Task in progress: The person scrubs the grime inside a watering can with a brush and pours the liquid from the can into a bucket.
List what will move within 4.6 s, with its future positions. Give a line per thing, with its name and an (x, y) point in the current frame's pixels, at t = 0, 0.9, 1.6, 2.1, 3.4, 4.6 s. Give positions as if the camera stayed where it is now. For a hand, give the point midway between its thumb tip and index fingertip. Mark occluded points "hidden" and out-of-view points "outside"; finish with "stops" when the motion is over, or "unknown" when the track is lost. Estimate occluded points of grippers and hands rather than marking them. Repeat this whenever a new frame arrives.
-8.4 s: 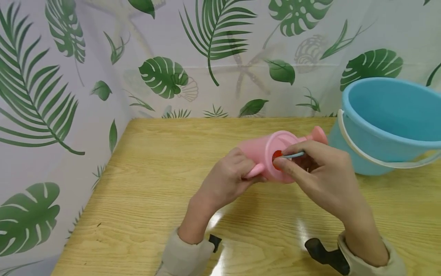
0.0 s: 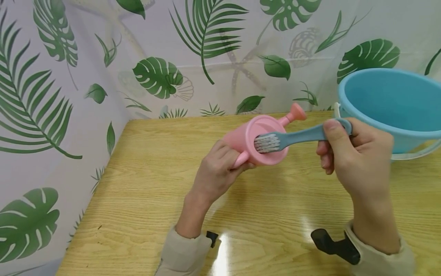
pink watering can: (256, 140) (253, 139) (251, 136) (250, 137) (238, 133) (225, 128)
blue scrub brush: (298, 136) (306, 134) (309, 129) (301, 131) (280, 131) (297, 97)
left hand: (251, 166) (248, 165) (244, 162) (243, 160) (235, 154) (229, 149)
right hand: (323, 135) (334, 132) (336, 126) (326, 131) (299, 134) (304, 122)

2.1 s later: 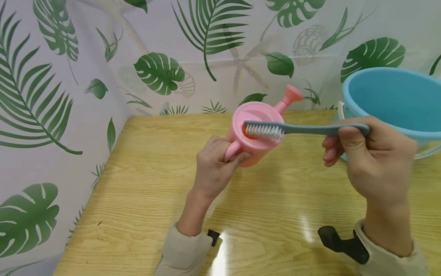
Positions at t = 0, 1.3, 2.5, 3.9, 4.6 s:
pink watering can: (253, 135) (241, 131) (228, 126) stops
blue scrub brush: (306, 130) (284, 129) (301, 95) (296, 135) (294, 138)
left hand: (245, 159) (238, 152) (231, 147) stops
right hand: (332, 130) (303, 133) (308, 120) (296, 148) (300, 159)

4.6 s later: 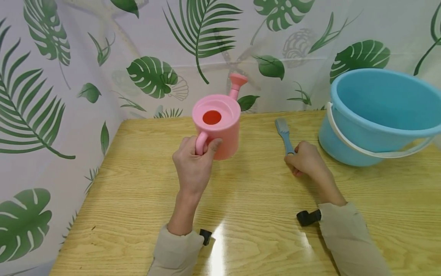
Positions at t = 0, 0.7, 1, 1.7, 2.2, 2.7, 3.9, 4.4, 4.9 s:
pink watering can: (217, 127) (219, 128) (218, 127) (233, 120) (272, 99) (311, 85) (346, 69) stops
left hand: (222, 147) (223, 147) (222, 147) (234, 134) (271, 118) (305, 105) (349, 93) stops
right hand: (292, 159) (293, 157) (294, 151) (306, 122) (394, 98) outside (429, 107) (435, 113) (435, 113)

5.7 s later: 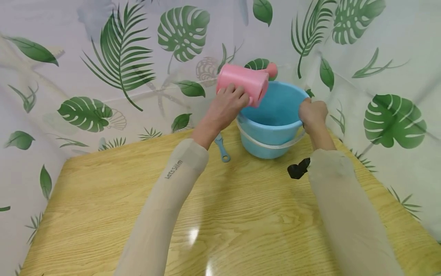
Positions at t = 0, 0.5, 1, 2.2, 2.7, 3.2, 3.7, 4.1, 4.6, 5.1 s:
pink watering can: (243, 84) (248, 81) (253, 76) (261, 72) (261, 71) (263, 72) (263, 73) stops
left hand: (247, 104) (252, 102) (257, 97) (263, 94) (262, 94) (263, 94) stops

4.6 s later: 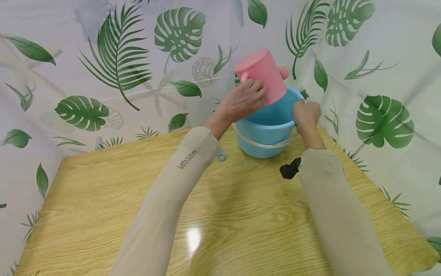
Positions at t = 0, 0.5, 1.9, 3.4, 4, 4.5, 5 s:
pink watering can: (261, 77) (259, 76) (255, 75) (248, 88) (235, 90) (227, 93) (210, 99)
left hand: (260, 96) (259, 97) (253, 100) (251, 110) (240, 108) (234, 113) (225, 116)

